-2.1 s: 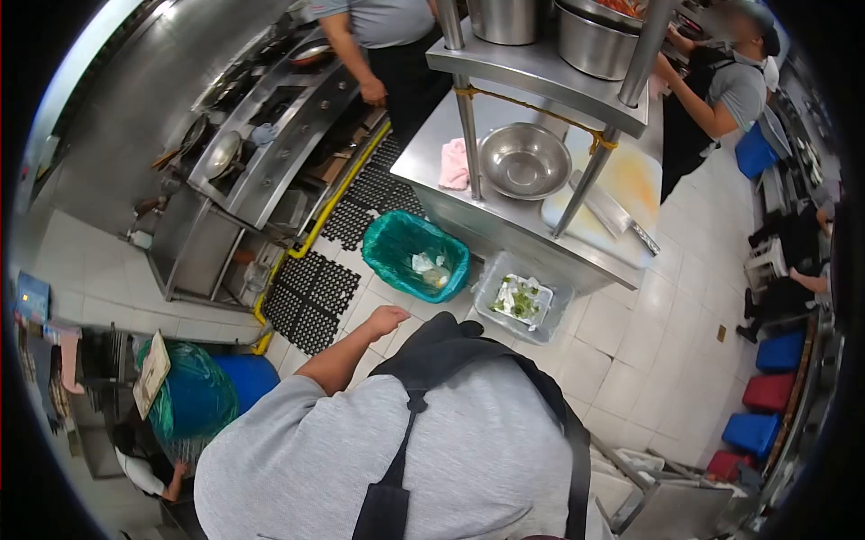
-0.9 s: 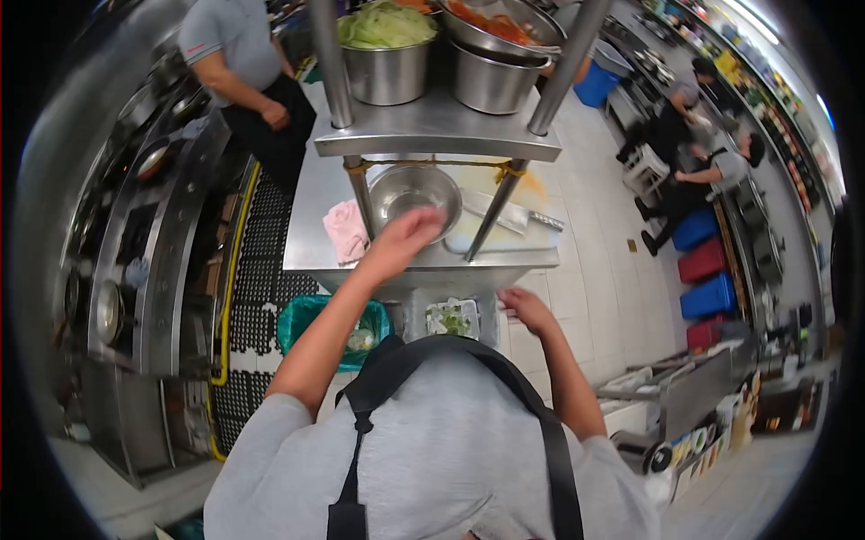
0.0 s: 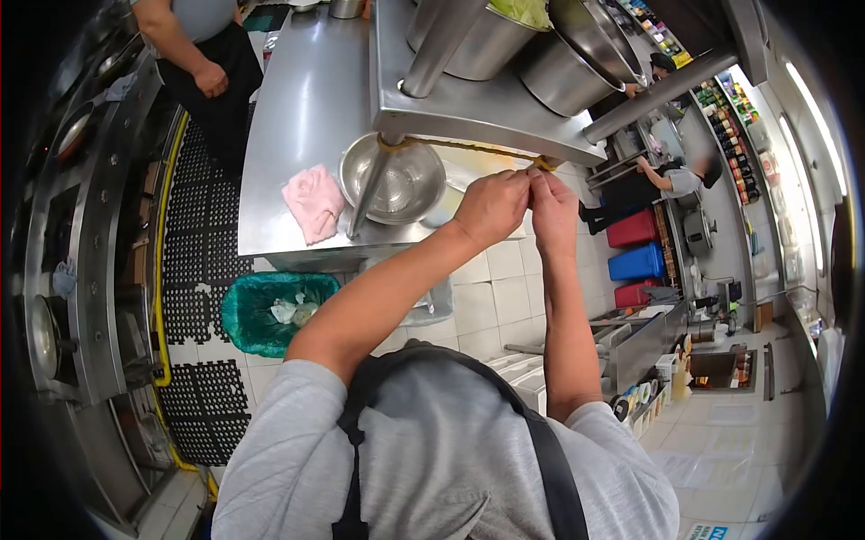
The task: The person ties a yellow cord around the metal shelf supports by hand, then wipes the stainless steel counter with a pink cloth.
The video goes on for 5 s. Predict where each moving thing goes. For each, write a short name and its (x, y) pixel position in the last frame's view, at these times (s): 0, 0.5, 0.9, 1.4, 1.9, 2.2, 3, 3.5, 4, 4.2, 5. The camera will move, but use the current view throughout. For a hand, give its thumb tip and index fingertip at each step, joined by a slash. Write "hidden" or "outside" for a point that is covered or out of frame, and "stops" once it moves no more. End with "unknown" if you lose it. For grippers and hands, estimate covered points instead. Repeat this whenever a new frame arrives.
left hand: (525, 191)/(523, 191) (532, 189)/(544, 170) (534, 176)/(534, 163) (524, 164)/(526, 162) (522, 159)/(521, 167) (524, 159)/(525, 166) (521, 156)/(526, 163) (528, 151)/(529, 160) (525, 153)/(523, 163) (521, 154)/(520, 165) (518, 164)/(514, 163)
right hand: (535, 174)/(521, 180) (546, 186)/(546, 189) (554, 177)/(552, 173) (545, 162)/(542, 161) (541, 165)/(540, 167) (542, 162)/(540, 164) (539, 159)/(538, 154) (543, 162)/(537, 158) (550, 169)/(545, 167) (543, 168)/(539, 169) (540, 170)/(538, 164)

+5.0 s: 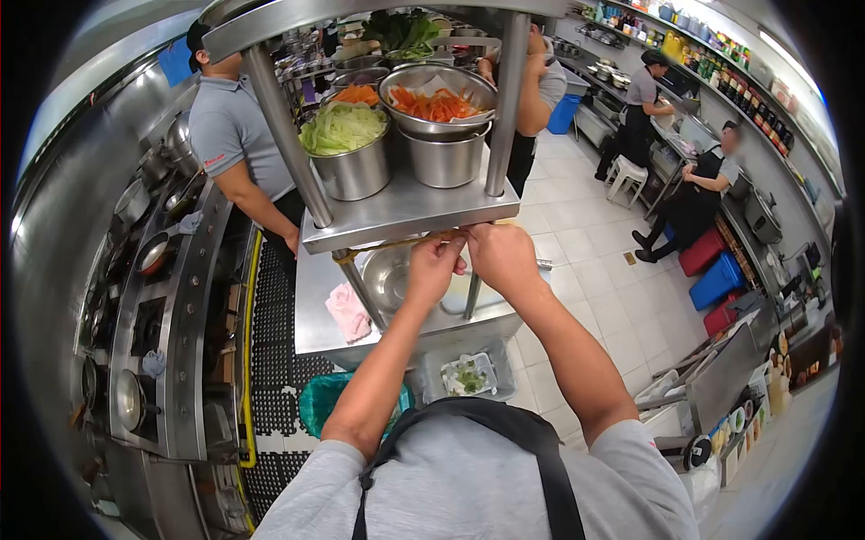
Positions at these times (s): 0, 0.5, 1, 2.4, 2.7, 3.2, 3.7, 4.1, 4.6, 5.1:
left hand: (462, 240)/(464, 240) (461, 239)/(458, 229) (464, 236)/(464, 229) (460, 238)/(461, 229) (457, 239)/(462, 230) (454, 236)/(458, 226) (466, 226)/(469, 221) (469, 241)/(469, 233) (470, 236)/(469, 231) (467, 242)/(473, 238)

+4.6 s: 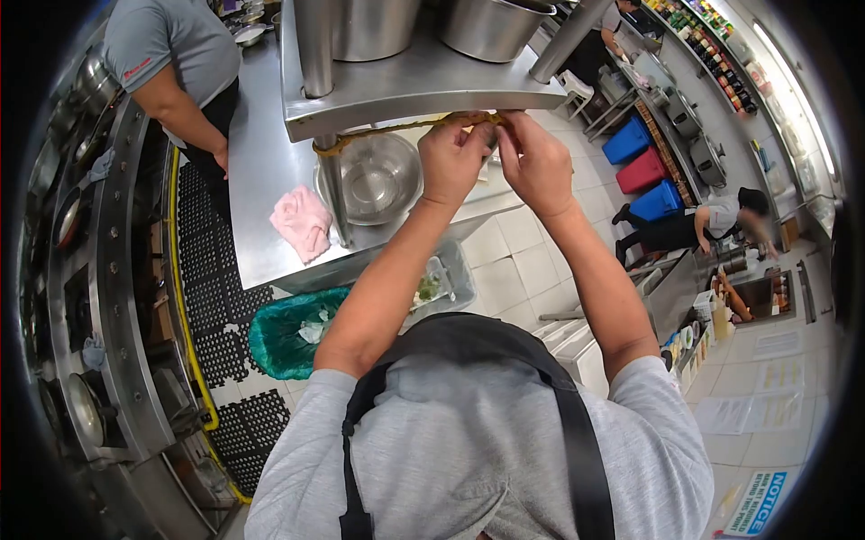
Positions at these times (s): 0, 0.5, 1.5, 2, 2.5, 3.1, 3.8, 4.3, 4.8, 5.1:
yellow cord: (416, 126) (418, 125) (416, 125) (423, 120) (429, 126) (436, 124) (422, 125) (418, 124) (434, 124) (432, 123)
left hand: (489, 125)/(484, 119) (487, 131)/(490, 128) (476, 129)/(468, 119) (462, 120)/(464, 113) (467, 131)/(477, 131) (475, 129)/(474, 123) (486, 128)/(483, 128) (480, 127)/(475, 125) (476, 123)/(481, 126) (485, 116)/(488, 124)
right hand: (502, 130)/(505, 124) (503, 129)/(509, 130) (504, 140)/(485, 146) (489, 125)/(479, 139) (493, 125)/(494, 135) (504, 126)/(499, 137) (505, 123)/(504, 126) (503, 136)/(500, 147) (506, 124)/(493, 141) (494, 125)/(491, 135)

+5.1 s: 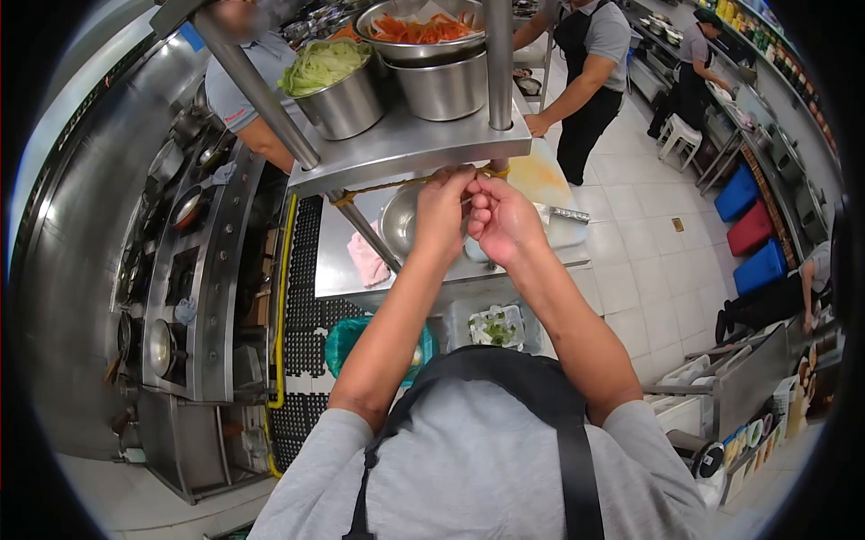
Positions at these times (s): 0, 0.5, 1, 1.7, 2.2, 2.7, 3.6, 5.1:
left hand: (467, 169)/(475, 177) (463, 178)/(473, 182) (466, 173)/(476, 182) (479, 179)/(476, 168) (476, 180)/(477, 172) (476, 178)/(478, 170) (488, 174)/(488, 183) (481, 181)/(490, 184)
right hand: (483, 177)/(475, 187) (485, 180)/(478, 185) (482, 176)/(481, 187) (503, 189)/(499, 176) (489, 178)/(485, 170) (489, 181)/(487, 178) (495, 194)/(502, 198) (509, 268)/(516, 263)

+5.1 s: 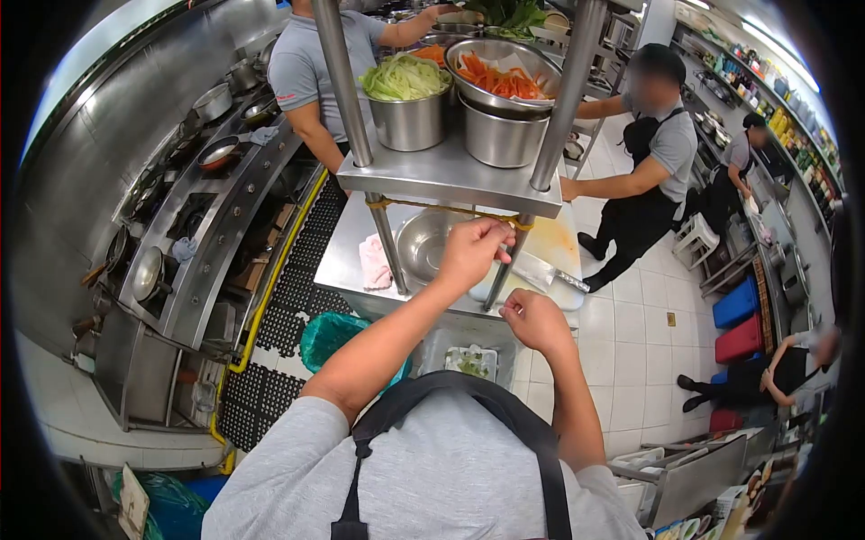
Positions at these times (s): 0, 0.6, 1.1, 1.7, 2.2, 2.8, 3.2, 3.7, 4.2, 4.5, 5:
left hand: (506, 228)/(512, 233) (503, 226)/(505, 235) (500, 227)/(500, 235) (502, 233)/(504, 237) (503, 224)/(499, 230) (505, 224)/(499, 234) (504, 231)/(500, 239) (500, 229)/(500, 221) (500, 224)/(504, 217) (494, 223)/(503, 218) (491, 211)/(497, 223)
right hand: (505, 312)/(513, 310) (531, 233)/(535, 219) (512, 231)/(503, 211) (507, 226)/(503, 216) (514, 224)/(503, 215) (506, 221)/(512, 222) (507, 224)/(523, 216) (514, 229)/(532, 214) (519, 224)/(500, 245) (512, 219)/(506, 231) (507, 215)/(495, 226)

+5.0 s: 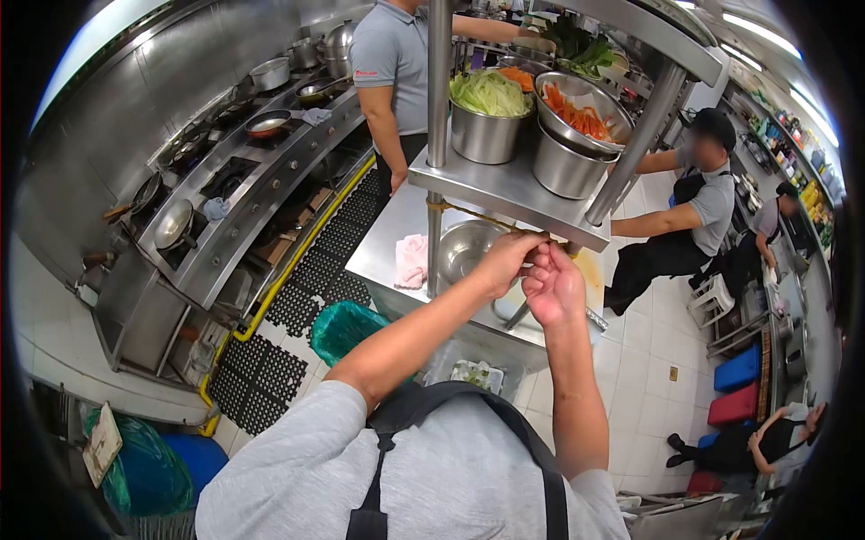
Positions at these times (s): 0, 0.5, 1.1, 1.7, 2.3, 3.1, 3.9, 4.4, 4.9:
left hand: (544, 234)/(546, 246) (550, 238)/(545, 255) (553, 238)/(554, 249) (552, 241)/(551, 248) (539, 254)/(541, 250) (550, 246)/(556, 240) stops
right hand: (556, 241)/(545, 249) (552, 251)/(540, 261) (551, 250)/(537, 260) (554, 250)/(553, 260) (576, 270)/(589, 259) (545, 252)/(555, 242) (561, 250)/(560, 245) (559, 251)/(559, 250) (557, 251)/(559, 255)

